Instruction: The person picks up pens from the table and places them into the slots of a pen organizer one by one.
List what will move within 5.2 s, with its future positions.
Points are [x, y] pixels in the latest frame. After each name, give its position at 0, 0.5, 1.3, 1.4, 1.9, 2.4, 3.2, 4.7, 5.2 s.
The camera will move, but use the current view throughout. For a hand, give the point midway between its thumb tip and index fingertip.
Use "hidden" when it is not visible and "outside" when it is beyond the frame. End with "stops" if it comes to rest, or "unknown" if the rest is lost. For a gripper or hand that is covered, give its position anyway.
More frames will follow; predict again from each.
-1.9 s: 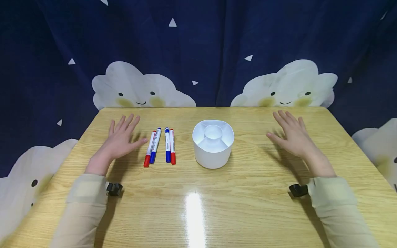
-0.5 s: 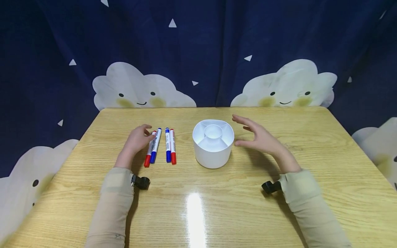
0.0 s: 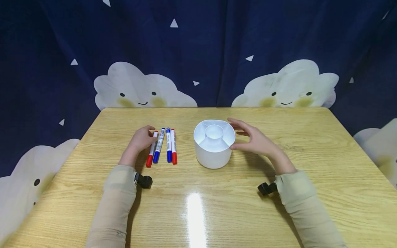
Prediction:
red-capped white marker: [152, 149] [152, 147] [156, 130] [158, 128] [165, 117] [173, 112] [186, 102] [201, 116] [204, 121]
left hand: [157, 133] [157, 131] [158, 112] [159, 110] [163, 101] [167, 95] [177, 87] [193, 102] [196, 108]

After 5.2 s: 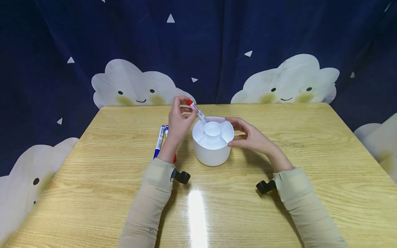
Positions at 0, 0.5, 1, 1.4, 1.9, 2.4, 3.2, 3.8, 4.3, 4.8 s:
blue-capped white marker: [159, 143] [159, 143] [159, 143] [159, 143] [159, 143] [159, 143] [159, 143] [159, 143] [157, 138] [157, 133]
left hand: [194, 105] [199, 110] [202, 114] [200, 114] [185, 116] [173, 118] [164, 129] [162, 128] [160, 122] [158, 117]

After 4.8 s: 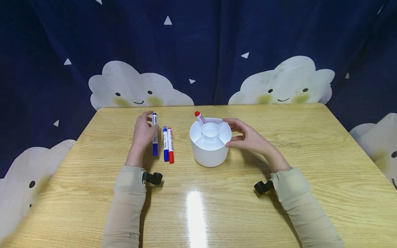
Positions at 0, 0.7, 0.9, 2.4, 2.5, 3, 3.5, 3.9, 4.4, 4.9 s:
blue-capped white marker: [155, 134] [157, 130] [159, 129] [169, 114] [169, 114] [178, 110] [188, 110] [192, 114] [198, 120] [203, 125]
left hand: [156, 118] [156, 114] [157, 113] [161, 99] [162, 97] [168, 93] [177, 95] [183, 100] [190, 105] [200, 112]

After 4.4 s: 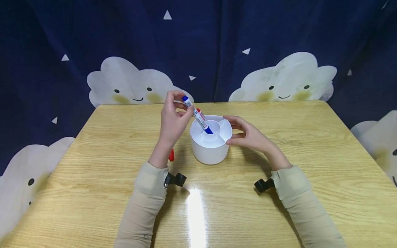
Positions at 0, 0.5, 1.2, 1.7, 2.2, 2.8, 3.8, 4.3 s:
blue-capped white marker: [198, 117] [204, 123] [206, 128] stops
left hand: [190, 102] [200, 109] [206, 119] [203, 118] [190, 113] [176, 114] [166, 127] [167, 127]

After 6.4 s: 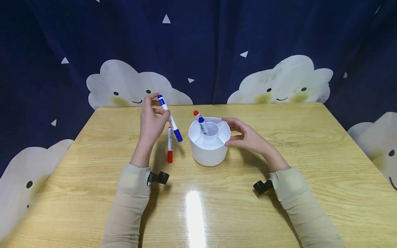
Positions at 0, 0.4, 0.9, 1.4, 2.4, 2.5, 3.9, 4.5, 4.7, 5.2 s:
blue-capped white marker: [171, 118] [172, 114] [172, 111] [185, 119] [194, 131] [194, 132] [195, 127] stops
red-capped white marker: [170, 145] [170, 145] [170, 145] [170, 145] [170, 145] [170, 145] [170, 145] [167, 140] [166, 136] [165, 118]
left hand: [165, 103] [164, 99] [164, 97] [178, 105] [193, 121] [193, 120] [173, 127] [171, 130] [171, 126] [163, 110]

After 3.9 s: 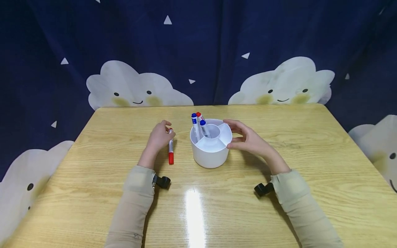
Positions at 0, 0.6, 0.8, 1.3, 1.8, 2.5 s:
red-capped white marker: [171, 147] [170, 145] [169, 141] [168, 125] [178, 119] [201, 124]
left hand: [174, 128] [172, 131] [172, 127] [164, 111] [166, 101] [185, 108]

